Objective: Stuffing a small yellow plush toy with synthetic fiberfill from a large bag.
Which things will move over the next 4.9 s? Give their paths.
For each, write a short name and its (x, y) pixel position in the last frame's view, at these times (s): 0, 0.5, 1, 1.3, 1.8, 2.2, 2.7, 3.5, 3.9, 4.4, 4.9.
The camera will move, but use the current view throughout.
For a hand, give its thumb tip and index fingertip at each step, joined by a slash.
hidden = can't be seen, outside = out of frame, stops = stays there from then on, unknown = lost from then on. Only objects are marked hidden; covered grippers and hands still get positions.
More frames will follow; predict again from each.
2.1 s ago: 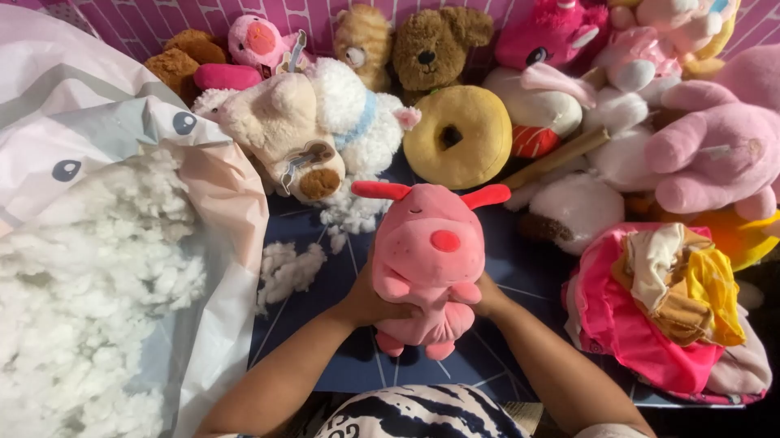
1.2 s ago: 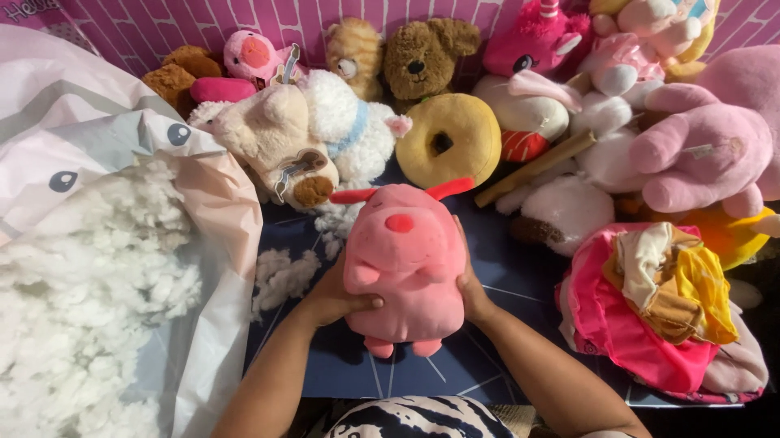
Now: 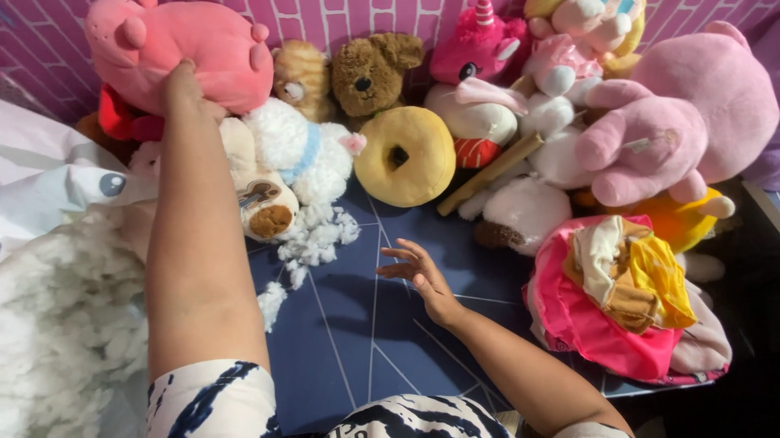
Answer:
pink plush dog with red ears: (180, 58) (173, 86) stops
small yellow plush toy shell: (659, 277) (659, 277) (659, 277) (658, 265) (381, 254) (367, 261) (366, 272) (365, 264) (361, 255) (378, 266) (374, 264)
left hand: (194, 20)/(118, 11) (273, 193)/(219, 166) (352, 265)/(350, 250) (357, 270)/(358, 255) (363, 286)/(346, 238) (365, 264)/(360, 251) (361, 266)/(370, 260) (358, 270)/(345, 261) (346, 253)/(350, 227) (366, 270)/(357, 273) (351, 259)/(356, 267)
right hand: (417, 277)/(398, 243) (413, 268)/(412, 258) (651, 268)/(671, 272) (682, 272)/(683, 273) (402, 242)/(407, 232) (370, 276)/(382, 234) (387, 256)/(384, 253) (367, 279)/(371, 249) (376, 289)/(388, 230) (406, 255)/(400, 256) (382, 265)/(397, 238)

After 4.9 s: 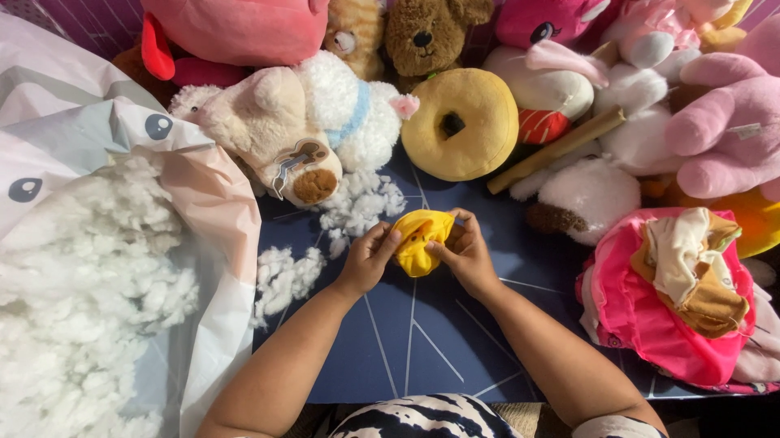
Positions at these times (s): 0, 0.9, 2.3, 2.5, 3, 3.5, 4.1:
small yellow plush toy shell: (420, 241) (416, 244) (419, 250) (413, 265) (417, 245) (415, 253) (420, 260)
left hand: (398, 234)/(401, 243) (401, 237)/(397, 222) (408, 247)/(415, 246) (396, 262)/(399, 266) (400, 238)/(407, 223) (408, 247)/(417, 247) (419, 247)/(422, 252)
right hand: (427, 243)/(446, 216) (438, 237)/(444, 231) (431, 256)/(434, 229) (423, 259)/(420, 240) (420, 256)/(415, 252) (435, 246)/(433, 227) (429, 249)/(430, 234)

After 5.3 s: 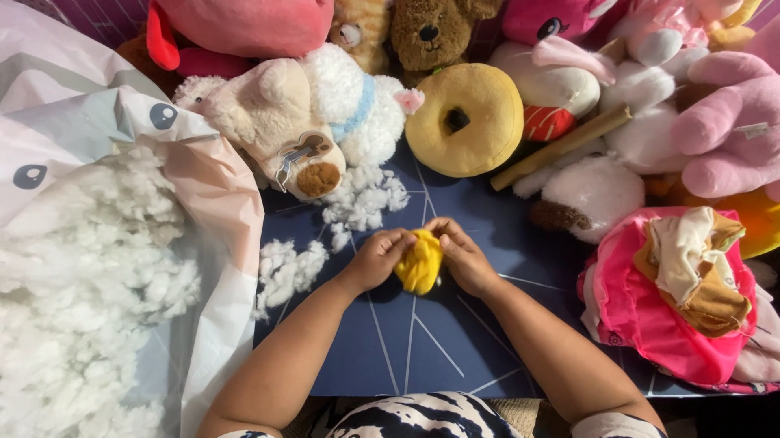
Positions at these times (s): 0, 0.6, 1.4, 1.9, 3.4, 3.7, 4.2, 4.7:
small yellow plush toy shell: (419, 260) (403, 223) (414, 230) (429, 230) (437, 226) (429, 222) (420, 220) (406, 229)
clump of white fiberfill: (362, 200) (362, 200) (362, 200) (362, 200) (370, 194) (380, 198) (377, 218) (359, 200)
left hand: (412, 237)/(419, 251) (388, 214)/(388, 225) (389, 227)/(409, 214) (424, 258)/(424, 237) (371, 233)/(367, 206) (376, 218)/(384, 204) (410, 235)/(393, 202) (396, 238)/(390, 216)
right hand: (441, 236)/(427, 228) (458, 210)/(454, 207) (440, 222)/(440, 219) (419, 261)/(415, 255) (446, 229)/(440, 214) (430, 233)/(435, 209) (425, 245)/(438, 210) (425, 252)/(417, 236)

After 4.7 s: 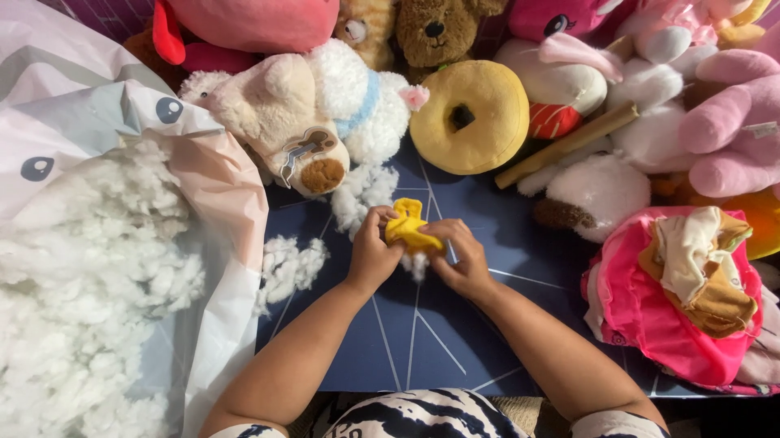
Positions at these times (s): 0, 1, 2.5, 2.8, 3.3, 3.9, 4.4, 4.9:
small yellow plush toy shell: (411, 227) (409, 241) (438, 222) (430, 232) (421, 231) (411, 227) (434, 229) (418, 224)
clump of white fiberfill: (364, 197) (364, 197) (408, 217) (406, 214) (416, 244) (412, 262) (424, 259) (417, 249)
left hand: (400, 237)/(395, 215) (403, 239)/(397, 239) (419, 246)/(412, 232) (419, 240)/(412, 226) (421, 251)/(397, 203) (405, 245)/(402, 238) (432, 268)/(427, 234) (412, 241)/(409, 230)
right hand: (429, 250)/(422, 235) (418, 250)/(414, 237) (439, 240)/(438, 215) (431, 240)/(428, 228) (433, 242)/(431, 235) (407, 274)/(401, 249) (429, 244)/(429, 245) (430, 240)/(422, 235)

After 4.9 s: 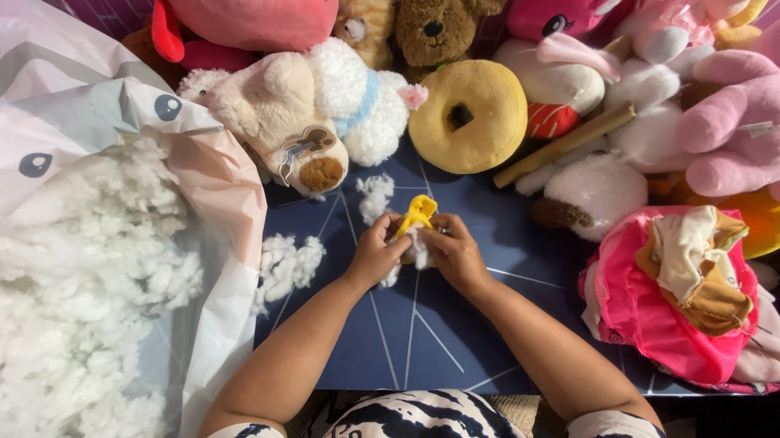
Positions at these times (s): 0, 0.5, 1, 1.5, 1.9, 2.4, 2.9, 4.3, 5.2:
small yellow plush toy shell: (417, 223) (423, 237) (423, 246) (431, 228) (425, 230) (427, 222) (416, 232) stops
clump of white fiberfill: (416, 248) (421, 247) (423, 251) (408, 234) (409, 226) (422, 242) (410, 260) (418, 252) (421, 238)
left hand: (411, 240)/(408, 228) (420, 250)/(415, 239) (411, 250)/(407, 242) (418, 243)/(406, 216) (413, 231)/(385, 217) (415, 228)/(420, 219) (407, 234)/(403, 211) (410, 236)/(408, 218) (411, 234)/(421, 220)
right hand: (429, 239)/(421, 234) (434, 244)/(424, 239) (431, 249)/(435, 226) (439, 232)/(440, 219) (440, 225)/(444, 218) (440, 226)/(439, 217) (407, 262)/(415, 227) (437, 227)/(429, 221) (436, 227)/(434, 216)

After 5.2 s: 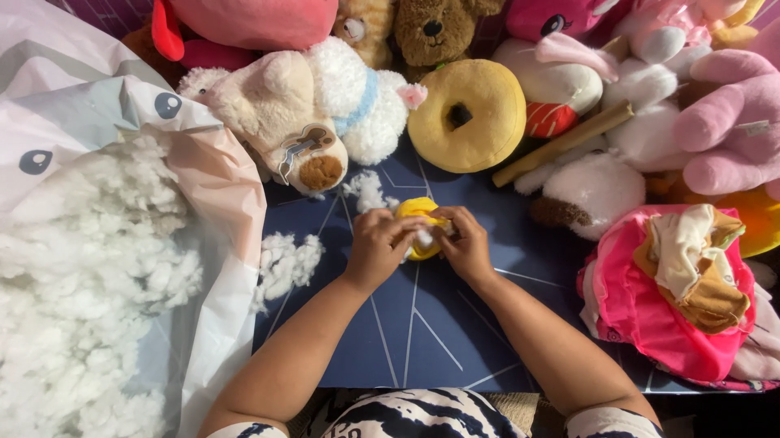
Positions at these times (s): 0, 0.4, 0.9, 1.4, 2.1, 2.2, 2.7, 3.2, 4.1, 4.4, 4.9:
left hand: (411, 232)/(421, 218) (399, 239)/(398, 223) (406, 245)/(406, 212) (408, 248)/(410, 228) (406, 230)/(409, 212) (415, 228)/(414, 218) (420, 227)/(415, 224) (420, 225)/(415, 220) (422, 242)/(427, 237) (400, 217)/(406, 211) (399, 225)/(408, 218)
right hand: (436, 226)/(434, 215) (408, 252)/(411, 228) (424, 238)/(440, 220) (445, 238)/(446, 227) (433, 223)/(436, 207) (435, 222)/(437, 211) (420, 236)/(422, 208) (432, 227)/(443, 206) (423, 245)/(423, 245) (428, 233)/(433, 225) (417, 232)/(422, 234)

